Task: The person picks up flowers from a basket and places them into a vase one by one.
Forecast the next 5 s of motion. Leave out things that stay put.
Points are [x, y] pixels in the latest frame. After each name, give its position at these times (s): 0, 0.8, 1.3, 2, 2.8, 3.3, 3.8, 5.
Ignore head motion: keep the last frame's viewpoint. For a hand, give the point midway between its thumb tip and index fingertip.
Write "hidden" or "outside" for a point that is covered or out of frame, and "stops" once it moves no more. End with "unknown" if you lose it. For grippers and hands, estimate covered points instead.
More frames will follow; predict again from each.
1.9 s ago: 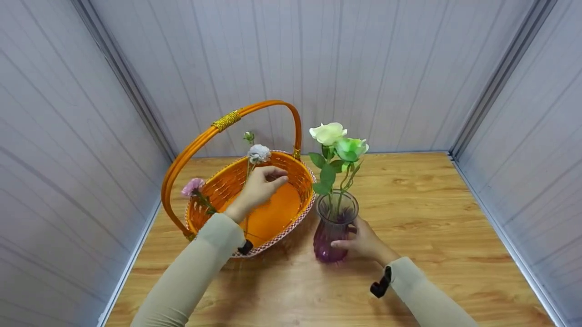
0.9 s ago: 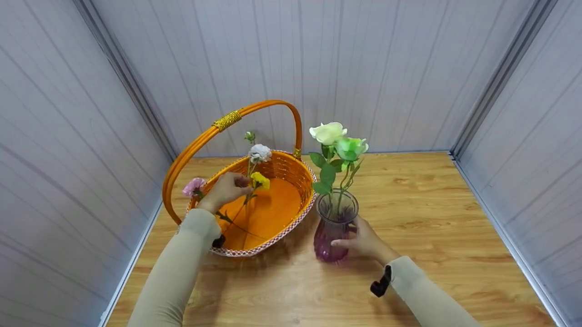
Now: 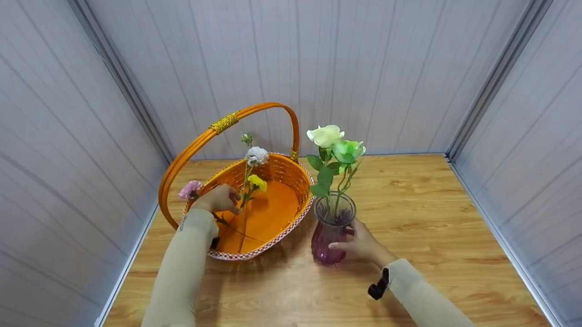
yellow carnation: [255, 186] [255, 187] [259, 180] [259, 162] [269, 150] [272, 147] [274, 144] [273, 137]
left hand: [239, 204] [233, 215] [236, 208] [243, 191] [256, 182] [264, 181] [273, 180] [287, 170]

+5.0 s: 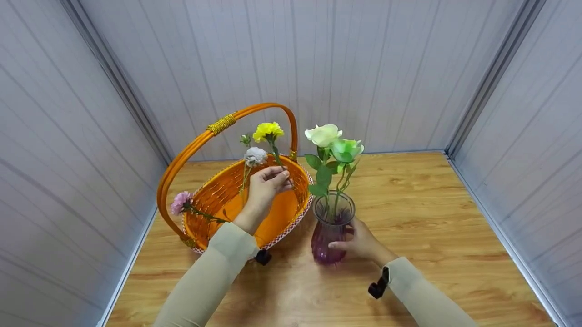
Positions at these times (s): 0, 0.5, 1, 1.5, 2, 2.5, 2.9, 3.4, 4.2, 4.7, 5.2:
yellow carnation: [270, 137] [273, 134] [283, 134] [301, 135] [318, 139] [326, 153] [322, 164] [311, 180] [326, 212] stops
left hand: [286, 170] [293, 167] [301, 172] [310, 174] [321, 179] [326, 190] [324, 194] [306, 197] [270, 189] [257, 176] [250, 181]

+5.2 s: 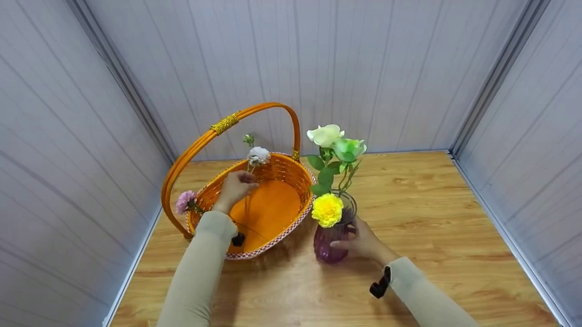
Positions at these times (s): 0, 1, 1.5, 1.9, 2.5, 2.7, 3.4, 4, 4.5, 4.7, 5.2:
white flower with bud on long stem: [256, 162] [256, 162] [256, 162] [255, 161] [258, 158] [256, 154] [257, 143] [270, 131] [260, 130] [262, 135] [270, 144]
left hand: [253, 180] [242, 191] [243, 195] [245, 200] [248, 197] [249, 194] [261, 181] [274, 175] [267, 171] [268, 174] [270, 188]

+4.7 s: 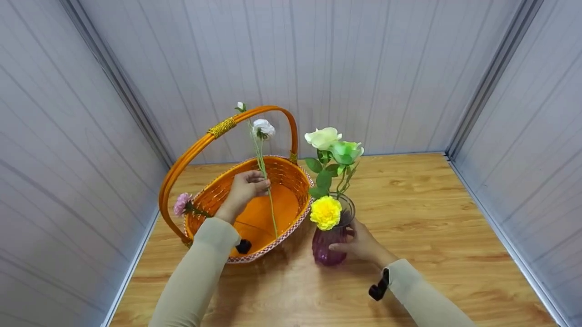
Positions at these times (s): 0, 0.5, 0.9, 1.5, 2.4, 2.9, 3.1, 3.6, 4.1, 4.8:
white flower with bud on long stem: [260, 138] [268, 147] [275, 154] [293, 166] [299, 134] [284, 114] [278, 112] [269, 102] [283, 96] [313, 103]
left hand: [266, 177] [268, 191] [268, 199] [272, 213] [290, 183] [295, 167] [300, 162] [308, 154] [315, 154] [326, 160]

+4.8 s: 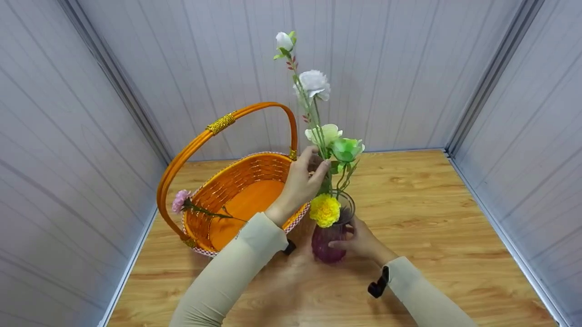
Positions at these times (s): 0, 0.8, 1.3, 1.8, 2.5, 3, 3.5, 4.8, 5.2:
white flower with bud on long stem: [314, 99] [337, 119] [343, 124] [369, 144] [377, 173] stops
left hand: [326, 157] [336, 175] [340, 172] [343, 178] [324, 174] [293, 171] [270, 173] [249, 193] [243, 200]

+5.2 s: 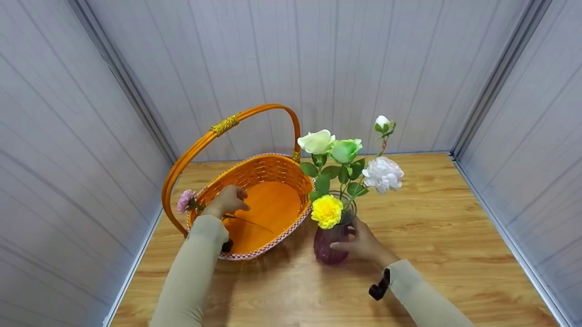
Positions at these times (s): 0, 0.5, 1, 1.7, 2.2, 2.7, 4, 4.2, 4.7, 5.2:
pink carnation: [190, 203] [190, 203] [190, 203] [189, 201] [189, 197] [194, 198] [231, 173] [237, 167] [251, 159] [263, 164]
left hand: [247, 201] [240, 210] [237, 211] [222, 223] [224, 223] [243, 212] [262, 191] [265, 189] [272, 188] [279, 197]

